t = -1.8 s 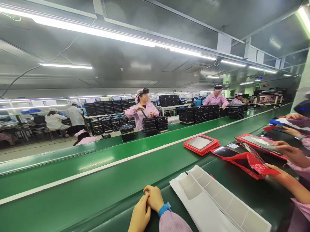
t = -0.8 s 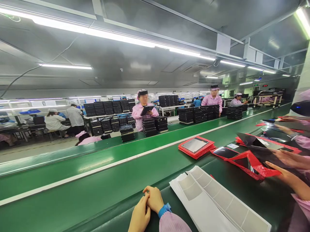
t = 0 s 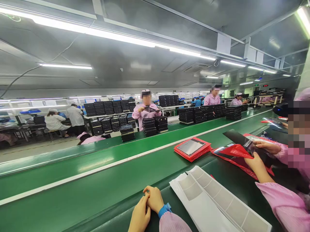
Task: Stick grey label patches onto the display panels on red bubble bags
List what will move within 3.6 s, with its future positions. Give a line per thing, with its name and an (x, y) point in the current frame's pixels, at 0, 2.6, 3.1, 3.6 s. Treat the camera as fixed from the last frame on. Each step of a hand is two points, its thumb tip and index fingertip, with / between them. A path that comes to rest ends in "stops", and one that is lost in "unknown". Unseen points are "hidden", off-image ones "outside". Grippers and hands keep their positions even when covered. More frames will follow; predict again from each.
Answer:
stack of red bubble bags with display panels: (192, 149) (179, 148) hidden hidden
left hand: (148, 206)/(151, 194) (175, 154)/(177, 158) unknown
right hand: (146, 193)/(144, 194) (247, 163)/(254, 162) (247, 162)/(253, 161) (246, 160)/(243, 158)

